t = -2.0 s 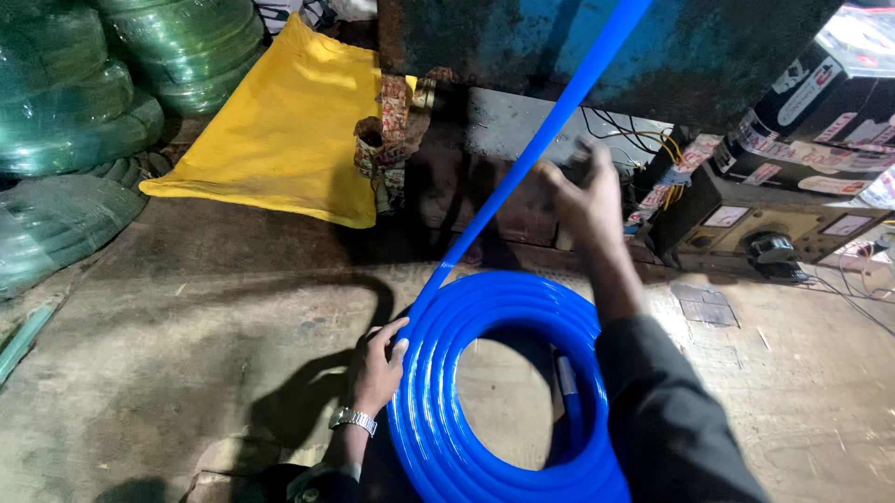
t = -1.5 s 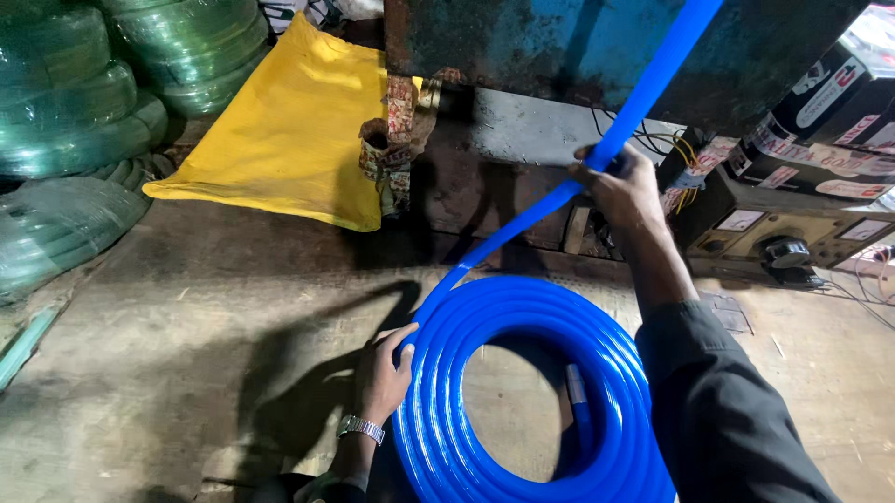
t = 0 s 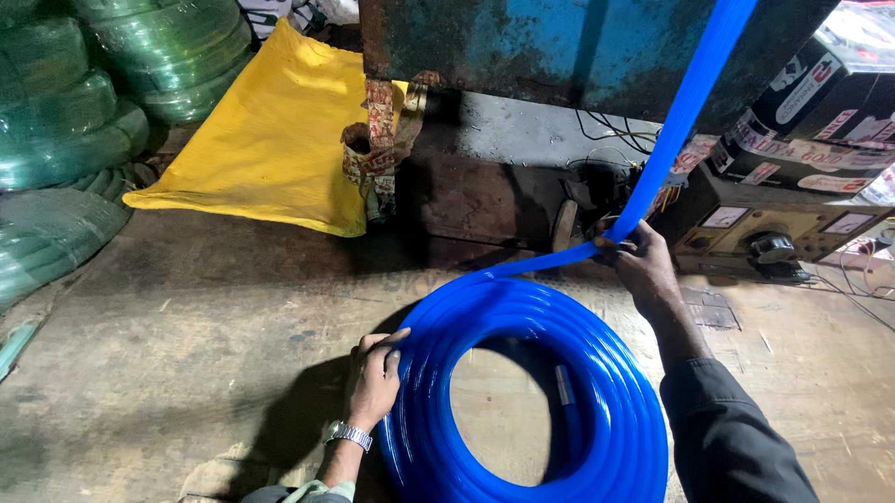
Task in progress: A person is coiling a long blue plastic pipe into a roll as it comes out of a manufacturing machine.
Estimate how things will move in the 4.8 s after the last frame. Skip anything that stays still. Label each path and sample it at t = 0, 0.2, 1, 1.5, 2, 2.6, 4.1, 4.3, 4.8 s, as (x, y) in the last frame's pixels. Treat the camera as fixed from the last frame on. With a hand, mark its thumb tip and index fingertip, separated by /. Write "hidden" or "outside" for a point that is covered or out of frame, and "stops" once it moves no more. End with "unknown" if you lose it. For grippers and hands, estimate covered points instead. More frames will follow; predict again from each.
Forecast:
long blue plastic pipe: (506, 307) (508, 308) (507, 307) (506, 306) (506, 305) (506, 304) (518, 308) (519, 305) (524, 302)
right hand: (596, 244)/(601, 229) (610, 246)/(617, 230) (608, 257)/(614, 244) (615, 264)/(624, 254) (616, 277)/(623, 268) (626, 284)/(636, 279) (659, 330)/(665, 317) (666, 336)/(670, 322) (660, 350)/(665, 336)

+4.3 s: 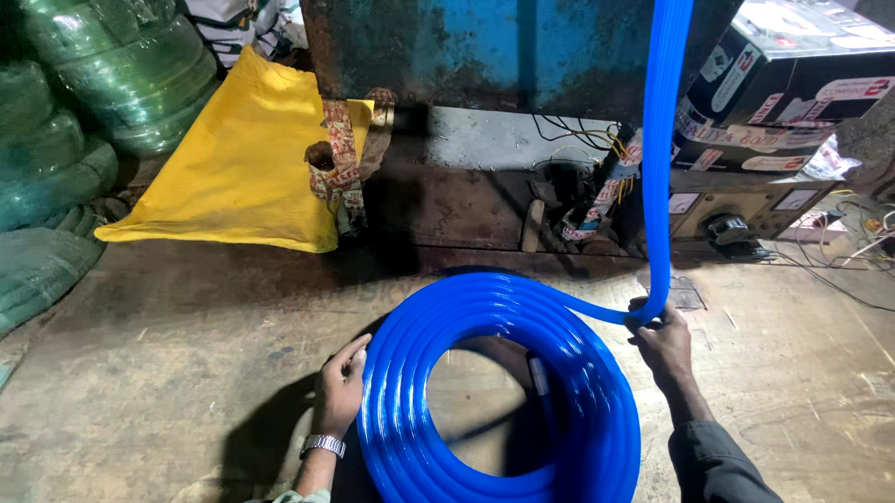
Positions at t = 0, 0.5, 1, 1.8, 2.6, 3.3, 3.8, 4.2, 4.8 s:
long blue plastic pipe: (488, 303) (492, 300) (496, 303) (502, 306) (537, 316) stops
left hand: (361, 354)/(368, 336) (361, 355)/(368, 338) (367, 363)/(371, 344) (468, 303)/(473, 288) (607, 283)/(593, 249) (611, 369)/(621, 345) (603, 399)/(614, 374) (610, 411)/(626, 391) (601, 416)/(621, 412)
right hand: (628, 320)/(631, 307) (623, 333)/(627, 320) (636, 342)/(639, 328) (625, 402)/(630, 372) (624, 411)/(625, 376) (640, 393)/(636, 385) (626, 402)/(643, 385) (630, 403)/(644, 383) (657, 390)/(660, 378)

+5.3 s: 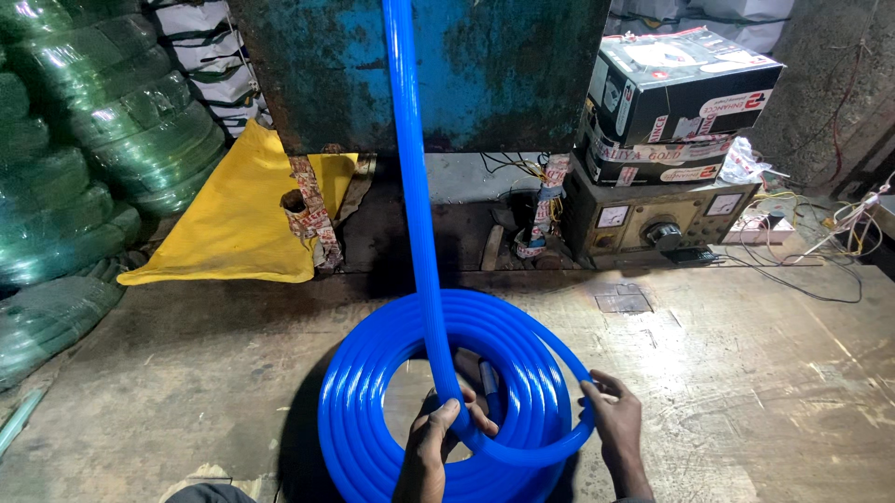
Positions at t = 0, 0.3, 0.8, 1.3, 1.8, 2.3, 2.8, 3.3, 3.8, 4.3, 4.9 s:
left hand: (450, 398)/(478, 398) (449, 397)/(475, 405) (396, 383)/(408, 377) (392, 416)/(402, 405) (391, 441)/(402, 428) (390, 455)/(399, 443) (390, 470)/(399, 460) (386, 480)/(396, 470) (376, 446)/(381, 436) (311, 397)/(333, 408) (293, 399)/(318, 413)
right hand: (581, 382)/(588, 372) (583, 383)/(588, 374) (560, 397)/(578, 381) (563, 396)/(574, 380) (554, 413)/(574, 382) (558, 419)/(573, 383) (555, 419)/(572, 386) (490, 453)/(482, 432) outside/(414, 490) outside/(469, 498) outside

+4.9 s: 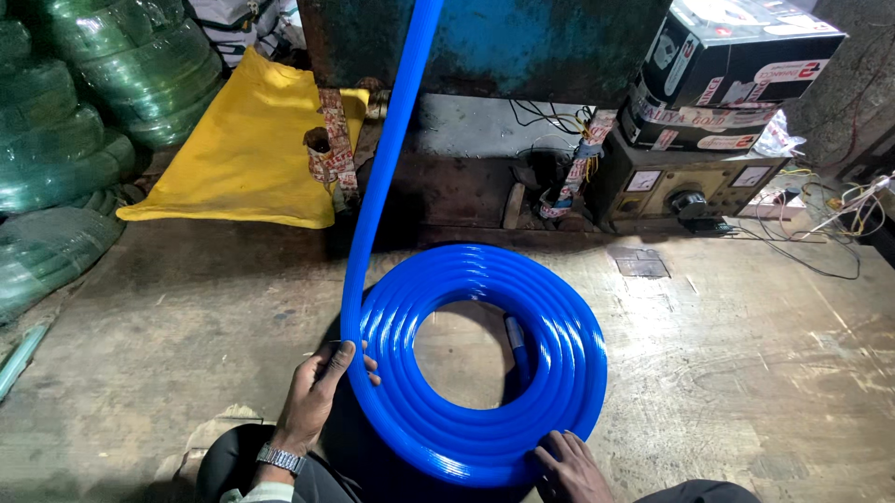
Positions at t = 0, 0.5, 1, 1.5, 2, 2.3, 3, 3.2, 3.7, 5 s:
left hand: (349, 342)/(368, 357) (365, 349)/(365, 368) (364, 355)/(359, 379) (362, 356)/(357, 378) (361, 358)/(347, 361) (363, 363)/(346, 357) (364, 363)/(342, 347) (354, 331)/(338, 322) (359, 300)/(354, 294) (366, 309)/(359, 300)
right hand: (542, 480)/(532, 452) (535, 489)/(528, 453) (510, 497)/(512, 460) (507, 497)/(499, 463) (511, 492)/(497, 459) (498, 490)/(489, 462) (503, 489)/(483, 466) (497, 479)/(482, 456) (386, 461)/(391, 422) (393, 460)/(383, 414)

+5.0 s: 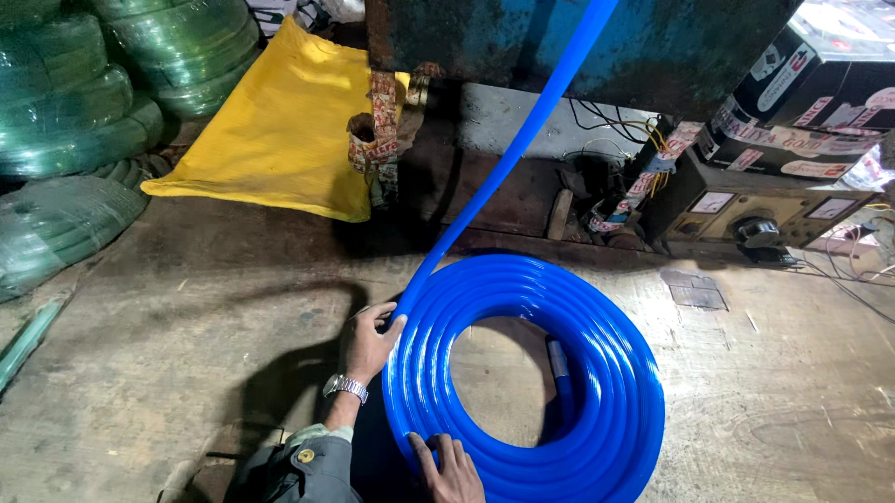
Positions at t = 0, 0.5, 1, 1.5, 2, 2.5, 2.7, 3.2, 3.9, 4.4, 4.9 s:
left hand: (404, 317)/(396, 306) (402, 317)/(394, 296) (398, 314)/(403, 289) stops
right hand: (418, 482)/(412, 431) (429, 405)/(437, 384) (521, 171)/(539, 150) (546, 136)/(550, 115) (638, 165)/(649, 150) (630, 213)/(639, 196) (627, 219)/(636, 203) (609, 235)/(616, 223) (600, 246)/(611, 240) (603, 257)/(615, 253) (609, 264)/(620, 253)

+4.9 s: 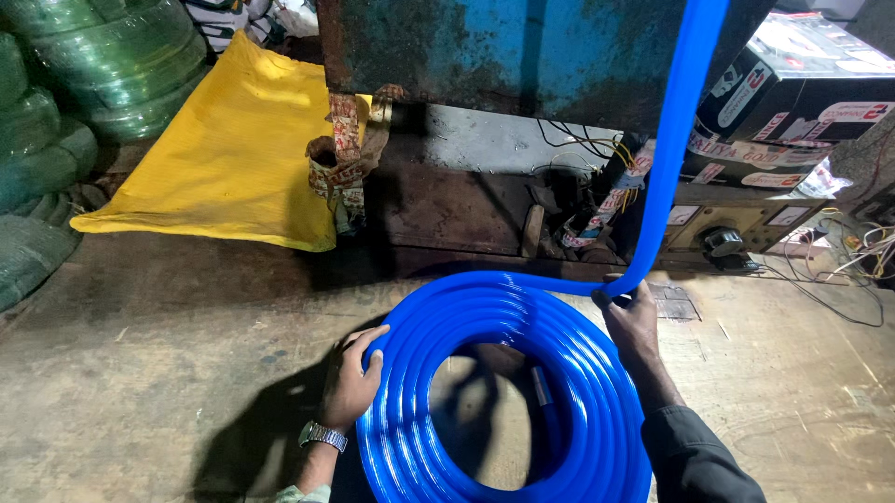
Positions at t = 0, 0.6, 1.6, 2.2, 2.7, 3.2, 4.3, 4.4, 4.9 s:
long blue plastic pipe: (494, 309) (493, 309) (505, 310) (510, 312) stops
left hand: (377, 350)/(387, 326) (362, 342)/(375, 324) (366, 376)/(368, 351) (361, 397)/(366, 370) (364, 409)/(363, 379) (362, 410)/(362, 380) (360, 411)/(368, 397) (370, 414)/(376, 399) (469, 400)/(473, 418)
right hand: (594, 292)/(604, 280) (624, 266)/(635, 253) (653, 321)/(675, 301) (657, 355)/(680, 340) (658, 379)/(680, 368) (647, 403)/(669, 388) (630, 423)/(647, 390) (623, 428)/(638, 399) (629, 444)/(633, 412)

